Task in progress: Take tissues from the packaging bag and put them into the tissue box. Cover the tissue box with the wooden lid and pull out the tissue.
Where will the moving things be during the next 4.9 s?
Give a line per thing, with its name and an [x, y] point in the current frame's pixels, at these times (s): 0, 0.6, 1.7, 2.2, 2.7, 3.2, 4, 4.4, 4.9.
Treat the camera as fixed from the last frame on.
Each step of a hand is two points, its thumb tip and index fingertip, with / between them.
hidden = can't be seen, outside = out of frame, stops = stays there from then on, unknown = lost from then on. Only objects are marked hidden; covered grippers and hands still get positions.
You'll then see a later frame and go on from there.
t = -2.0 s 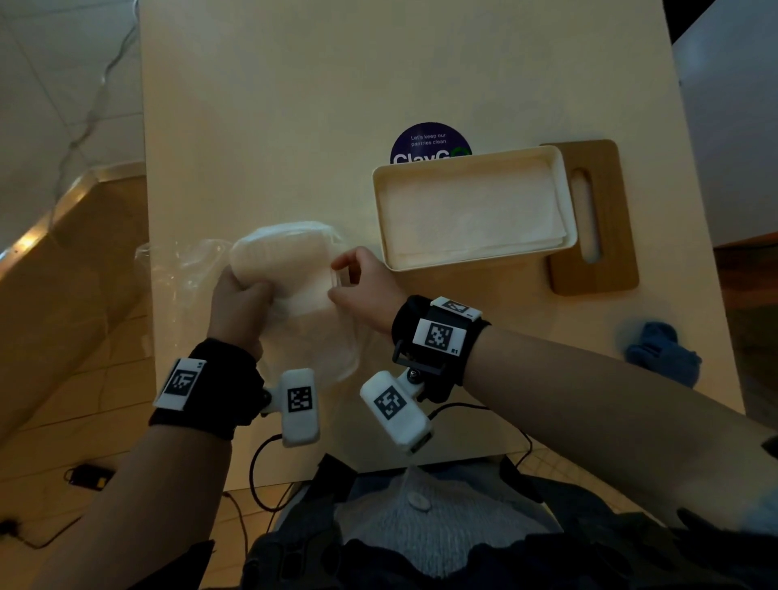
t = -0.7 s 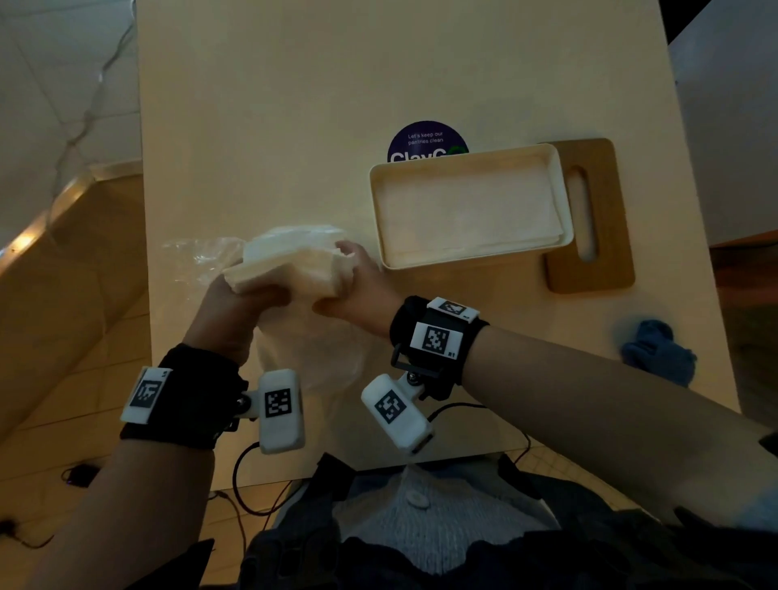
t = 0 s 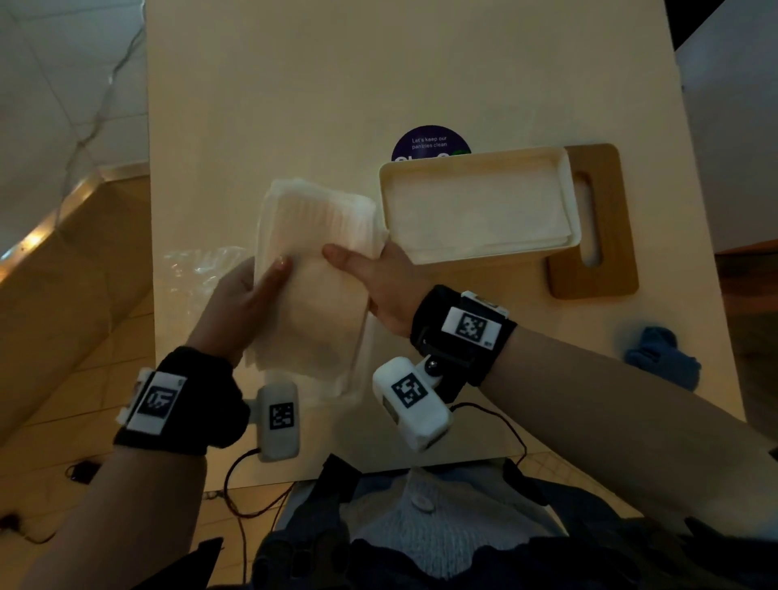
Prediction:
stack of white tissues: [314, 286] [491, 188] [488, 211] [506, 196] [505, 194] [512, 198] [537, 191] [541, 190] [557, 167]
slotted wooden lid: [593, 221] [593, 221] [593, 221] [593, 221] [593, 221] [593, 221] [593, 221] [593, 212] [523, 178]
left hand: [292, 249]/[296, 264] [405, 180]/[400, 182] [432, 214]/[428, 193] [438, 244]/[444, 212] [440, 248]/[440, 192] [459, 241]/[461, 185] [497, 181]/[507, 180] [500, 186]/[505, 182] [478, 161]/[479, 175]
right hand: [322, 250]/[326, 244] [549, 196]/[555, 171] [510, 240]/[506, 184] [536, 190]/[538, 165] [536, 223]/[542, 208] [542, 154]/[546, 151] [595, 190]/[602, 175] [549, 248]/[586, 207] [552, 252]/[536, 193]

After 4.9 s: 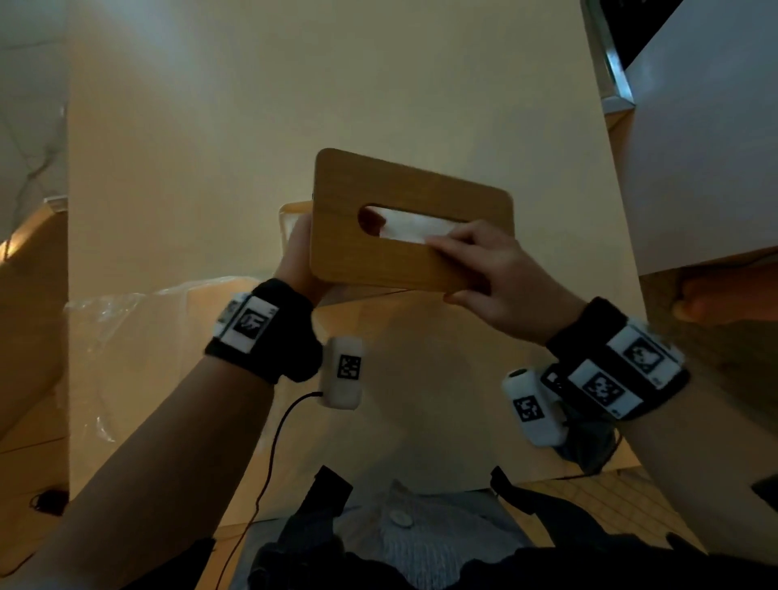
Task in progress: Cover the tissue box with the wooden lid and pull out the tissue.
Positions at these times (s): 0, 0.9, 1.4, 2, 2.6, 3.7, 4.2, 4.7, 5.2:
stack of white tissues: [407, 226] [366, 241] [366, 241] [366, 241] [366, 241] [366, 241] [366, 241] [367, 246] [381, 241]
slotted wooden lid: [411, 224] [383, 237] [376, 239] [379, 243] stops
left hand: [359, 211]/[365, 222] [290, 259]/[281, 234] [276, 249]/[277, 235] [276, 232]/[277, 236] [325, 282]/[298, 210] [366, 303]/[356, 253] stops
right hand: [446, 297]/[430, 237] [471, 218]/[479, 185] [463, 215]/[474, 170] [456, 173]/[455, 176] [425, 233]/[423, 189] [405, 229]/[404, 242] [406, 236]/[394, 244] [415, 241]/[412, 238] [413, 241]/[403, 229]

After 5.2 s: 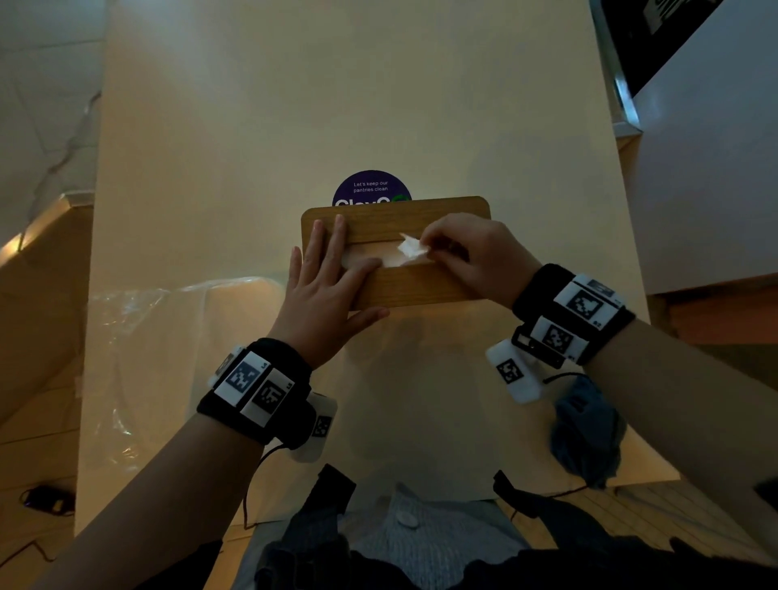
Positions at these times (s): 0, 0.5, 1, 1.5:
left hand: [386, 309]/[373, 263] [374, 291]/[358, 232] [312, 254]/[309, 230] [316, 253]/[310, 232]
right hand: [433, 252]/[424, 240] [457, 229]/[456, 210] [491, 243]/[492, 227] [489, 241]/[492, 224]

